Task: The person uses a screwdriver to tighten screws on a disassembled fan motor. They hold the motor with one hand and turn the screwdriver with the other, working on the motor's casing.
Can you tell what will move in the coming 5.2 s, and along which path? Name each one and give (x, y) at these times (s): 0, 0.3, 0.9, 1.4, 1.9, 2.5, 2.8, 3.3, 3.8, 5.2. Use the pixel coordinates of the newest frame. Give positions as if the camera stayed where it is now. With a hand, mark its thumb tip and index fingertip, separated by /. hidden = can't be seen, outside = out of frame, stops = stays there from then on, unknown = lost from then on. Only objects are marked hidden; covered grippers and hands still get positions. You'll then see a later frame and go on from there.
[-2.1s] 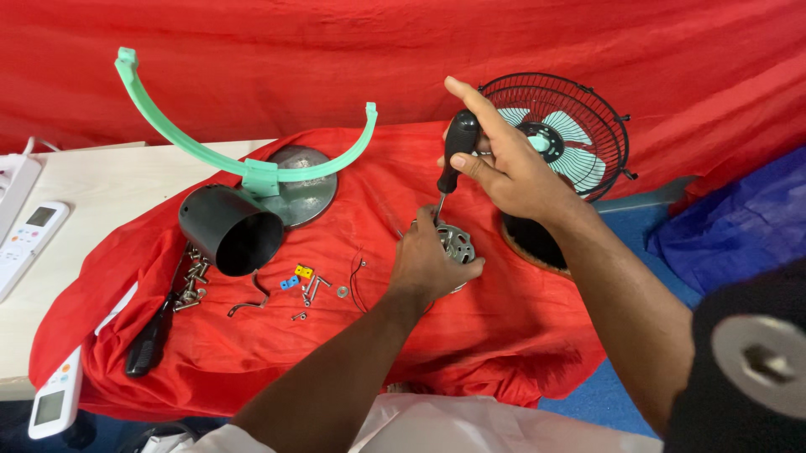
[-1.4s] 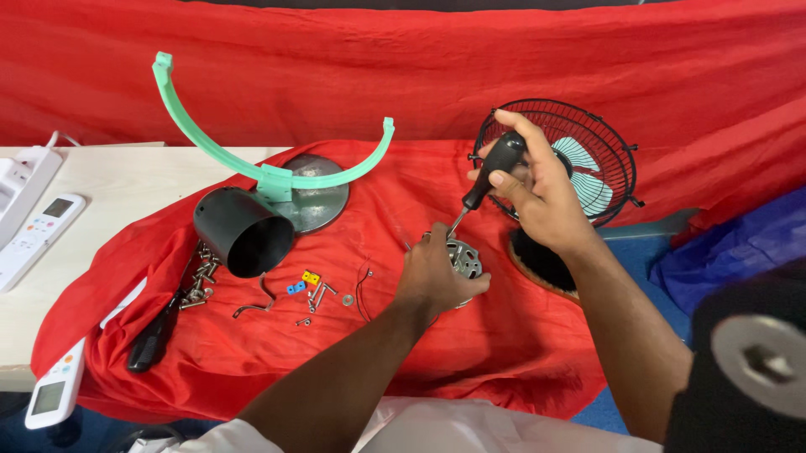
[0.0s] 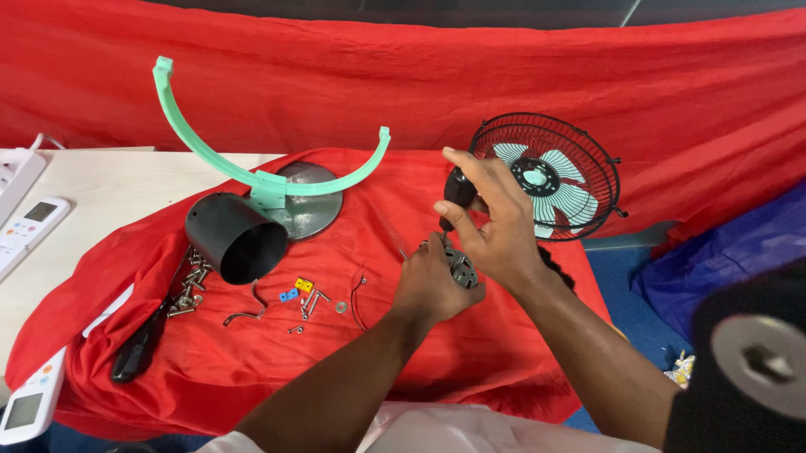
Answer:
right hand: (438, 203)/(450, 152) (433, 210)/(445, 167) (443, 203)/(456, 159) (450, 206)/(452, 157) (439, 192)/(447, 156) (444, 195)/(445, 165) (440, 185)/(444, 158) (448, 199)/(443, 169) (453, 190)/(449, 139) (441, 194)/(454, 147)

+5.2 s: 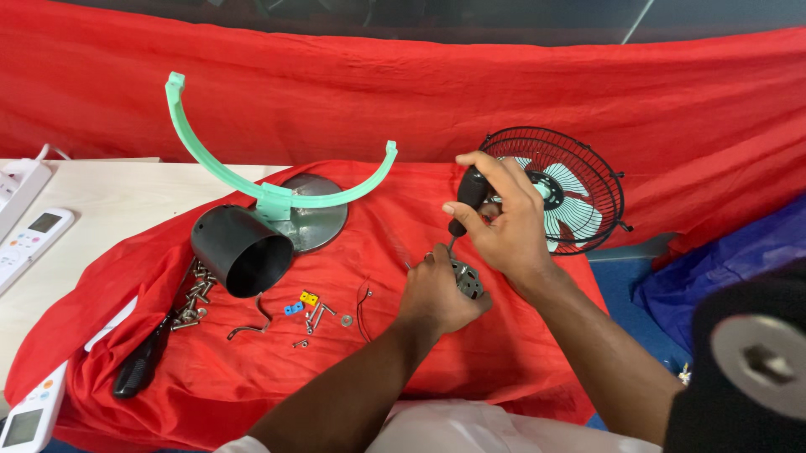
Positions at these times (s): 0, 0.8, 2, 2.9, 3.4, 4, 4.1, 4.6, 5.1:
right hand: (447, 204)/(460, 157) (442, 209)/(459, 169) (456, 211)/(451, 158) (437, 192)/(457, 153) (449, 206)/(465, 168) (446, 213)/(457, 167) (444, 213)/(466, 171) (452, 221)/(461, 178) (452, 207)/(460, 159)

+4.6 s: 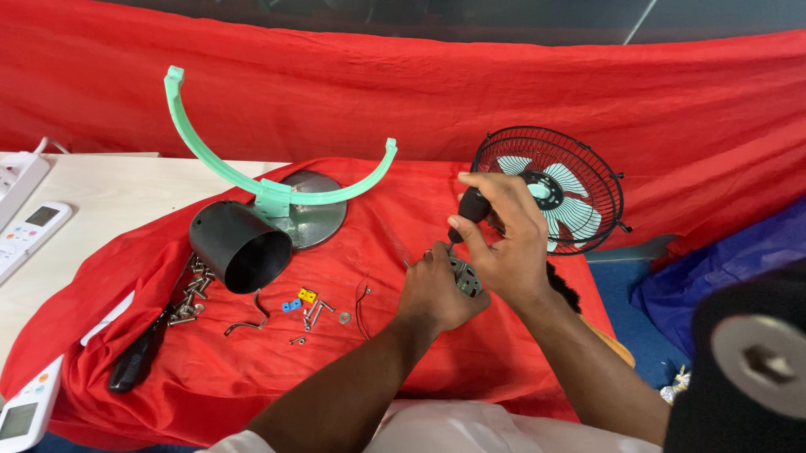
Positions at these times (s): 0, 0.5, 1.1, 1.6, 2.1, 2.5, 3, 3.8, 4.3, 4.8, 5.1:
black-handled screwdriver: (469, 214) (464, 201) (473, 202) (468, 198) (464, 205) (465, 202) (466, 201) (474, 199) (484, 203) (473, 196) (480, 200)
left hand: (483, 298)/(447, 257) (483, 297)/(447, 259) (484, 296)/(448, 259) (482, 296)/(449, 263) (483, 301)/(448, 261) (482, 298)/(449, 259) (484, 297)/(449, 260) (486, 296)/(452, 259) (485, 293)/(450, 258) (485, 291)/(446, 240) (486, 294)/(450, 257)
right hand: (452, 219)/(463, 175) (453, 204)/(462, 157) (455, 195)/(471, 159) (461, 198)/(459, 148) (449, 204)/(461, 161) (450, 201)/(461, 159) (459, 202)/(461, 154) (462, 201)/(469, 154) (462, 197)/(482, 159) (471, 196)/(466, 148) (464, 200)/(474, 161)

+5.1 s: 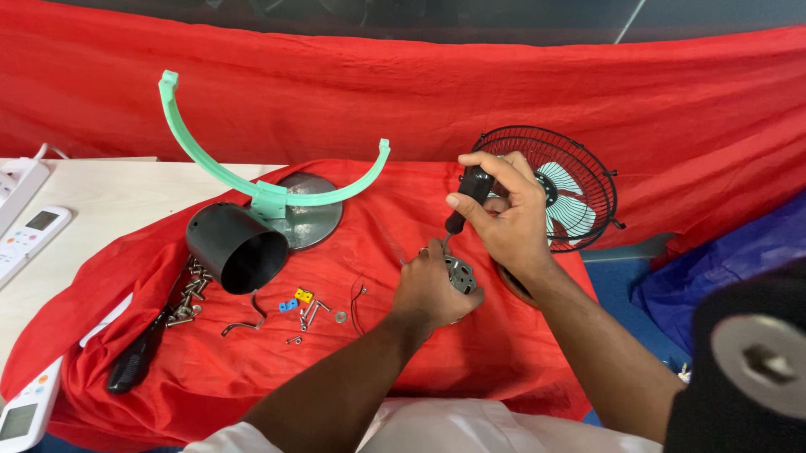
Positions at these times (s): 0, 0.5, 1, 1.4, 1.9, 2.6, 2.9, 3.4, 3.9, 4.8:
left hand: (478, 293)/(442, 256) (478, 295)/(442, 255) (476, 296)/(445, 256) (474, 296)/(443, 256) (472, 293)/(442, 257) (475, 295)/(448, 254) (485, 290)/(456, 248) (487, 300)/(465, 254) (493, 304)/(462, 245) (490, 291)/(458, 246)
right hand: (452, 199)/(461, 160) (453, 200)/(451, 151) (440, 203)/(449, 164) (458, 200)/(450, 151) (457, 193)/(459, 150) (457, 193)/(456, 152) (473, 189)/(463, 140) (467, 202)/(465, 167) (474, 203)/(464, 152) (468, 192)/(466, 148)

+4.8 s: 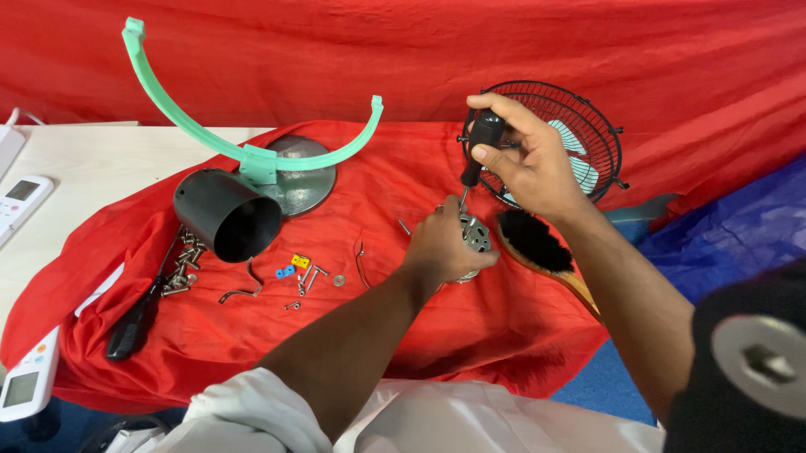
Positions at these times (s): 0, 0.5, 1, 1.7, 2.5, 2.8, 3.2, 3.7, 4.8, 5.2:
black-handled screwdriver: (479, 151) (520, 147) (521, 166) (506, 164) (514, 166) (510, 164) (521, 168) (497, 176) (494, 165) (501, 166)
left hand: (493, 256)/(460, 211) (487, 262)/(449, 210) (494, 277)/(465, 229) (489, 279)/(468, 223) (490, 271)/(468, 223) (491, 275)/(478, 216) (505, 273)/(478, 231) (507, 268)/(473, 229) (505, 266)/(473, 219) (503, 263)/(475, 225)
right hand: (472, 151)/(471, 104) (528, 124)/(558, 79) (516, 156)/(538, 110) (495, 164)/(508, 107) (492, 164)/(516, 122) (509, 164)/(516, 117) (503, 163)/(531, 124) (491, 181)/(496, 134) (492, 168)/(489, 128) (481, 162)/(499, 124)

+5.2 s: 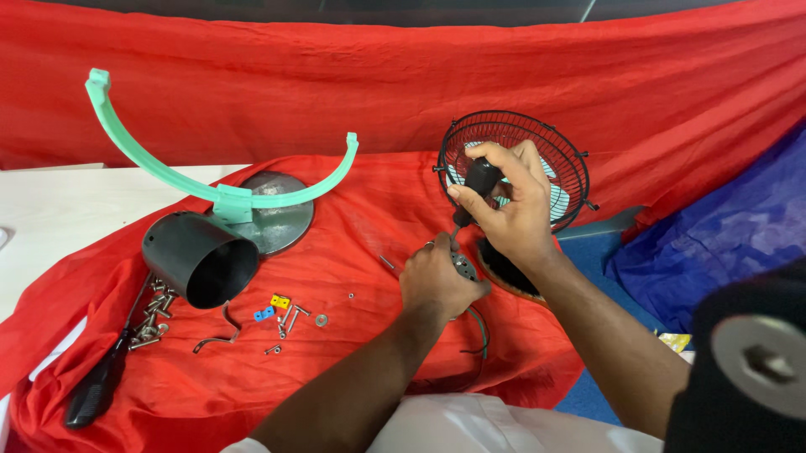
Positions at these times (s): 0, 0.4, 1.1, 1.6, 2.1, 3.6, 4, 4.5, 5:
left hand: (484, 286)/(453, 248) (486, 287)/(453, 249) (485, 286)/(454, 250) (486, 283)/(452, 247) (486, 284)/(451, 251) (486, 288)/(451, 227) (487, 289)/(450, 232) (490, 292)/(448, 254) (487, 287)/(448, 251)
right hand: (454, 189)/(469, 151) (469, 195)/(456, 156) (465, 190)/(470, 153) (461, 194)/(450, 155) (463, 180)/(480, 150) (458, 187)/(459, 155) (456, 182)/(464, 153) (466, 181)/(468, 147) (459, 187)/(464, 153)

